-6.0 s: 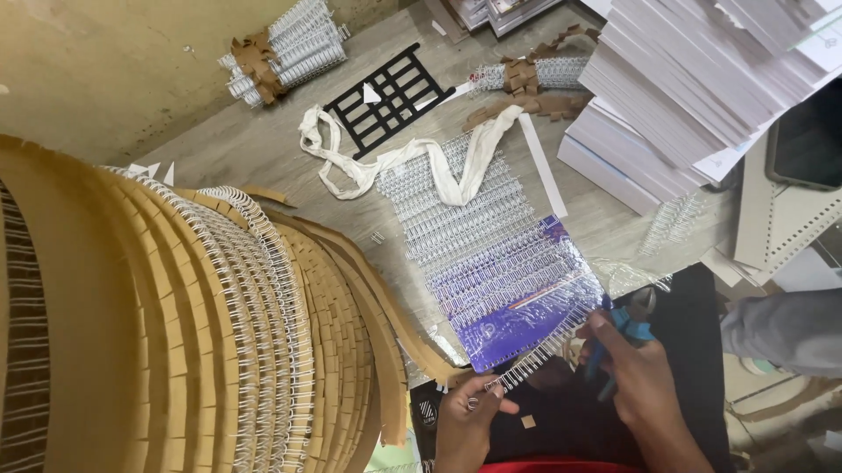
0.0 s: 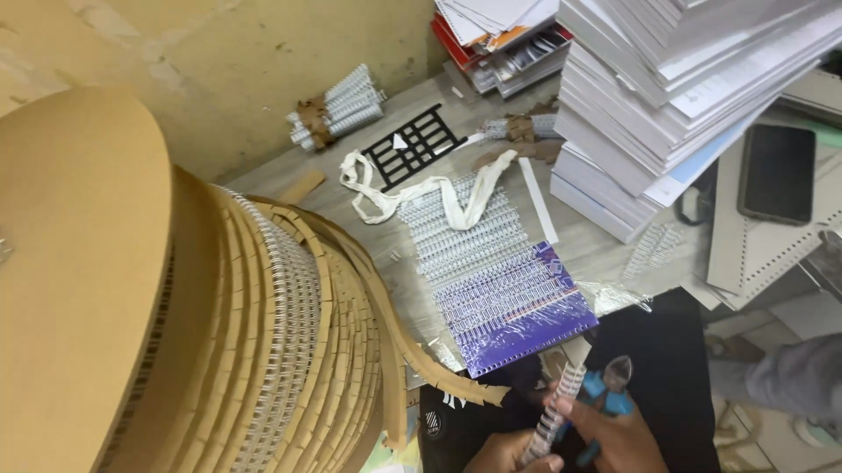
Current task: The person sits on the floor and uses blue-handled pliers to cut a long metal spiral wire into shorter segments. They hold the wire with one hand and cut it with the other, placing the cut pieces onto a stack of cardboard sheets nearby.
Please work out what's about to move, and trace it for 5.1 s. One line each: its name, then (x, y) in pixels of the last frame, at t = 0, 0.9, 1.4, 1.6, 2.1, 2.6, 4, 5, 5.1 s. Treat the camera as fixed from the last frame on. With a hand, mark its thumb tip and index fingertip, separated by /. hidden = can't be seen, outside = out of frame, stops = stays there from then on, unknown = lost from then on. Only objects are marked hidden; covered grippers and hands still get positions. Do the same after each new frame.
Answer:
blue-handled pliers: (606, 392) (592, 352) (596, 345) (598, 343) (605, 341) (533, 392) (563, 372) (575, 331) (574, 329)
long spiral wire strand: (555, 410) (508, 364) (506, 360) (504, 359) (508, 359) (494, 364) (467, 415) (440, 373) (442, 371)
cut spiral wire segment: hidden hidden hidden hidden hidden hidden (530, 349) (504, 327) (505, 324)
left hand: (560, 457)/(551, 465) (471, 399)/(472, 405) (480, 369)/(464, 397) (479, 370)/(448, 399) (487, 370)/(462, 401) (484, 363)/(473, 404) (482, 372)/(487, 372) (464, 347)/(454, 326) (465, 345)/(462, 327)
right hand: (561, 400)/(554, 390) (570, 339)/(577, 345) (572, 333)/(584, 336) (574, 329)/(583, 335) (579, 324)/(587, 328) (522, 395)/(520, 384) (535, 368)/(533, 367) (553, 319)/(544, 313) (550, 317)/(542, 310)

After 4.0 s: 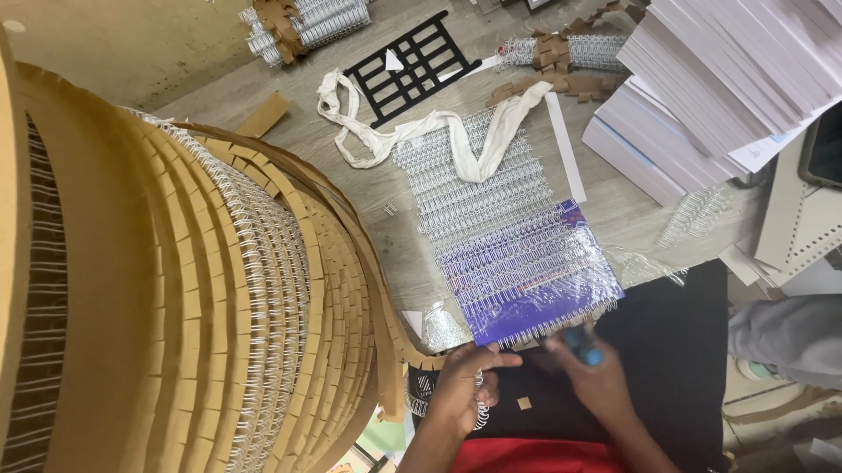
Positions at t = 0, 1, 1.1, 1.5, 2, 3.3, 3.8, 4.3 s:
blue-handled pliers: (583, 348) (618, 316) (615, 313) (539, 373) (655, 314) (630, 342) (523, 364) (522, 367)
long spiral wire strand: (482, 401) (453, 358) (455, 355) (442, 409) (523, 360) (526, 336) (494, 358) (490, 360)
cut spiral wire segment: (553, 327) (527, 304) (529, 301) (533, 298) (533, 298) hidden hidden hidden
left hand: (500, 354)/(502, 352) (482, 330)/(467, 300) (485, 328)/(476, 302) (524, 363)/(529, 340) (482, 422)/(488, 433) (491, 354)/(473, 393) (486, 352)/(488, 344) (486, 352)/(495, 347)
right hand: (551, 343)/(548, 341) (595, 303)/(576, 290) (591, 299)/(574, 286) (506, 383)/(512, 388) (616, 305)/(624, 298) (598, 322)/(606, 333) (524, 369)/(521, 371) (531, 373)/(527, 373)

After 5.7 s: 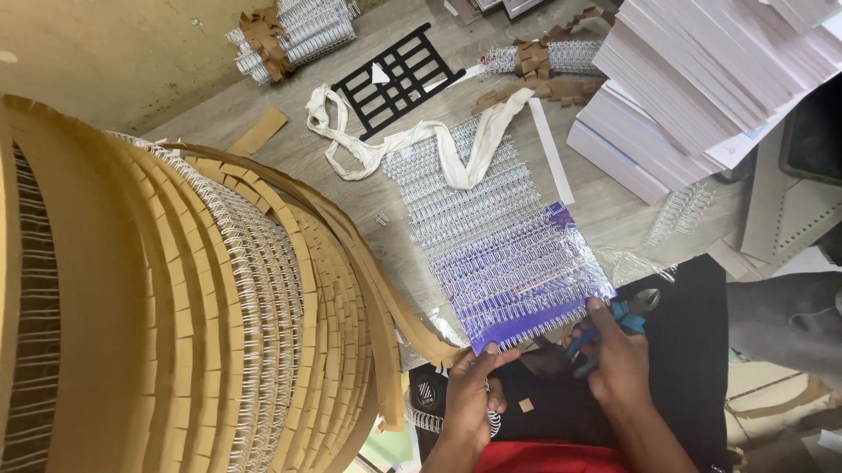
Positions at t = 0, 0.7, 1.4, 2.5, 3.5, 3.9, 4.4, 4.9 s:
blue-handled pliers: (621, 319) (616, 326) (585, 345) (638, 314) (524, 376) (516, 368) stops
long spiral wire strand: (492, 418) (462, 361) (527, 365) (520, 341) (493, 360) stops
cut spiral wire segment: (542, 330) (531, 308) (531, 304) hidden hidden hidden hidden hidden
left hand: (492, 343)/(502, 348) (488, 340)/(479, 311) (518, 393)/(512, 408) (477, 380)/(475, 359) (486, 353)/(493, 362) (486, 358)/(495, 339) (482, 356)/(481, 345) (501, 355)/(502, 374)
right hand: (591, 298)/(591, 313) (590, 315)/(574, 303) (551, 347)/(553, 347) (600, 311)/(614, 301) (531, 386)/(514, 361) (529, 378)/(518, 369) (513, 377)/(519, 377) (497, 369)/(512, 391)

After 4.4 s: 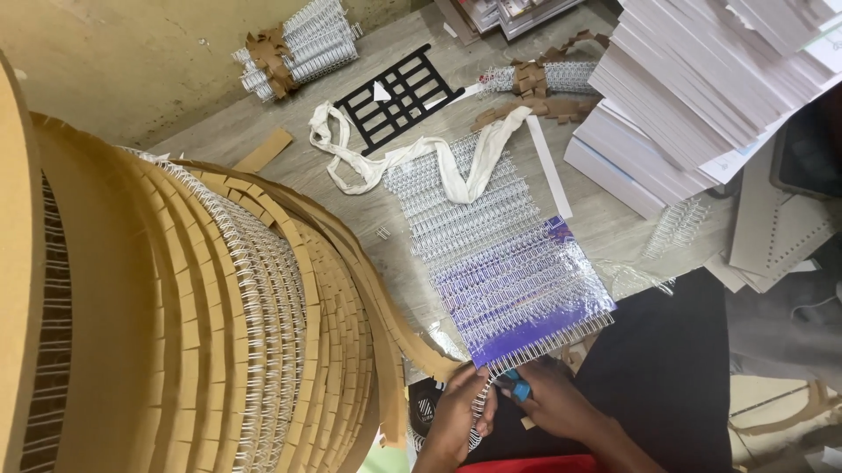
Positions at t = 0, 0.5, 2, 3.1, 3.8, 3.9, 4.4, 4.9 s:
blue-handled pliers: (516, 385) (513, 387) (604, 332) (592, 360) (583, 341) (580, 327) (565, 301) (577, 322)
long spiral wire strand: (492, 374) (491, 371) (465, 376) (515, 397) (505, 395) (498, 386) (501, 356) (500, 372)
cut spiral wire segment: hidden (549, 344) (532, 317) (539, 314) hidden hidden hidden hidden
white cloth strip: (422, 147) (422, 147) (422, 147) (426, 146) (334, 101) stops
pile of cut wire spirals: (480, 238) (480, 238) (480, 238) (480, 238) (487, 235) (486, 236) (493, 266) (494, 261)
left hand: (483, 370)/(483, 359) (502, 370)/(504, 388) (491, 352)/(476, 323) (471, 186)/(475, 187) (483, 153)/(441, 133) (495, 171)/(459, 147) (526, 310)/(509, 200) (517, 312)/(503, 209)
right hand: (515, 392)/(521, 392) (499, 384)/(514, 406) (578, 321)/(561, 310) (560, 360)/(542, 344) (554, 334)/(557, 347) (549, 326)/(544, 336) (536, 301)/(543, 307) (547, 319)/(544, 322)

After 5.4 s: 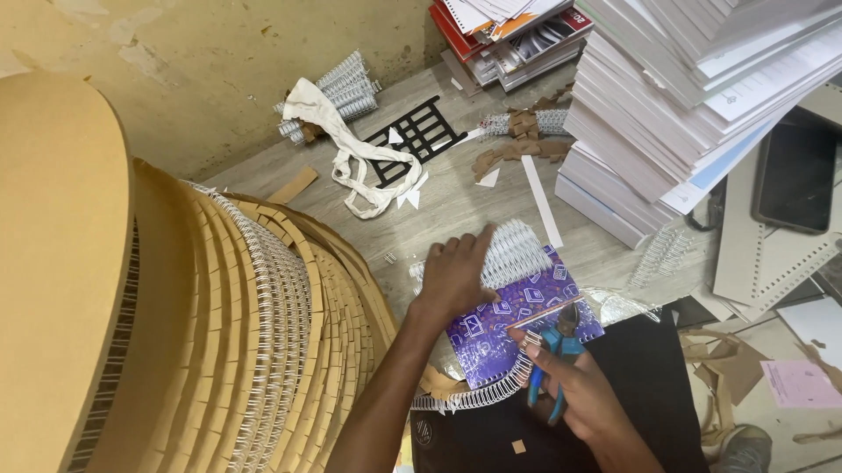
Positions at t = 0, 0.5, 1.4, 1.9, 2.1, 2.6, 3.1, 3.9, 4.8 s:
blue-handled pliers: (558, 348) (560, 376) (638, 390) (621, 356) (611, 356) (607, 348) (600, 353) (538, 408) (503, 410)
long spiral wire strand: (487, 394) (490, 397) (534, 408) (525, 391) (517, 385) (510, 366) (510, 372) (484, 386) (488, 385)
pile of cut wire spirals: (484, 263) (463, 233) (448, 211) stops
left hand: (501, 302)/(491, 224) (495, 260)/(472, 193) (527, 244)/(508, 210) (482, 453)/(482, 455) (484, 431)/(483, 433) (471, 397)/(474, 412) (474, 393)/(473, 421) (481, 388)/(483, 410) (489, 384)/(491, 400)
right hand: (527, 347)/(536, 355) (533, 374)/(534, 373) (608, 389)/(585, 375) (592, 348)/(602, 358) (583, 346)/(594, 363) (581, 339)/(587, 348) (575, 342)/(583, 350) (524, 408)/(523, 400) (492, 408)/(506, 423)

